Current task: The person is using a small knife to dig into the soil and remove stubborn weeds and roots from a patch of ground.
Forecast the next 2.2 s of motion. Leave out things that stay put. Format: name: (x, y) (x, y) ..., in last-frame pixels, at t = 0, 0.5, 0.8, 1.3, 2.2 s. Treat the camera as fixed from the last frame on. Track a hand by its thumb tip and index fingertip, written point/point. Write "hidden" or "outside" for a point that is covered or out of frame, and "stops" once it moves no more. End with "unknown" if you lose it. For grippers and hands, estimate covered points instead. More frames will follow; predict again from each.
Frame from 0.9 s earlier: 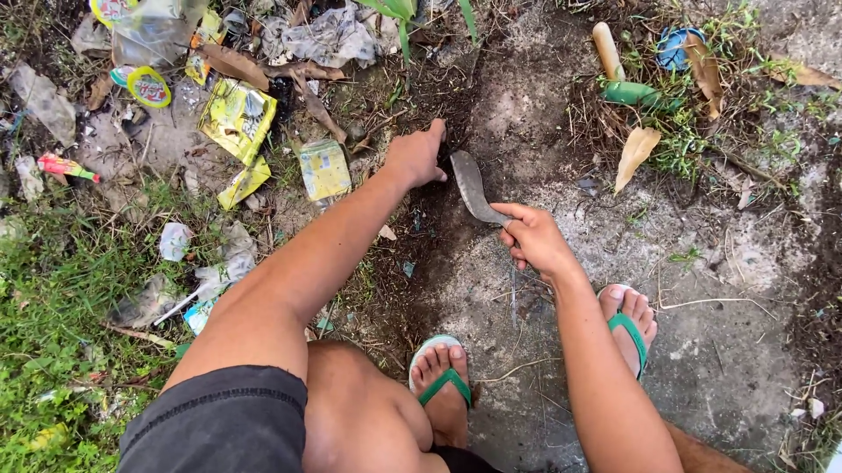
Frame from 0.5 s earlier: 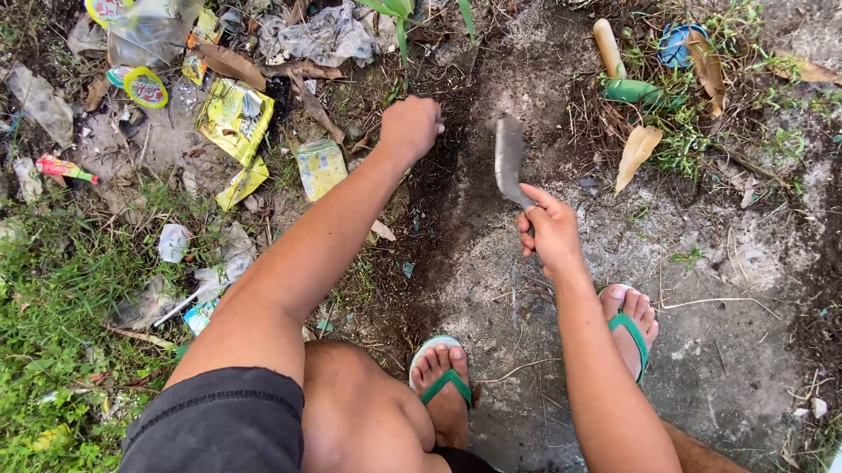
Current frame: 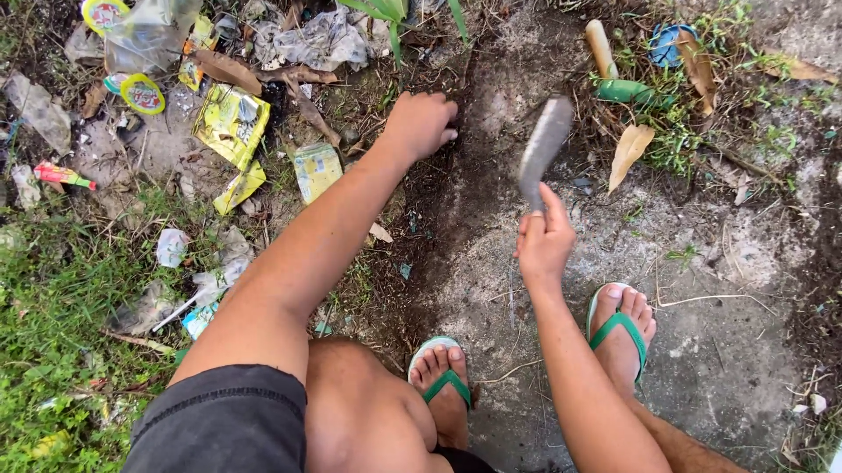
small curved knife: (539, 158) (464, 181) (455, 176) (465, 152) (455, 163)
left hand: (454, 136)/(449, 121) (438, 158)/(435, 154) (440, 149)/(439, 155) (438, 150)/(435, 158) (434, 153)/(428, 162)
right hand: (540, 213)/(542, 184) (477, 227)/(472, 200) (463, 225)/(461, 199) (463, 203)/(468, 177) (463, 203)/(457, 187)

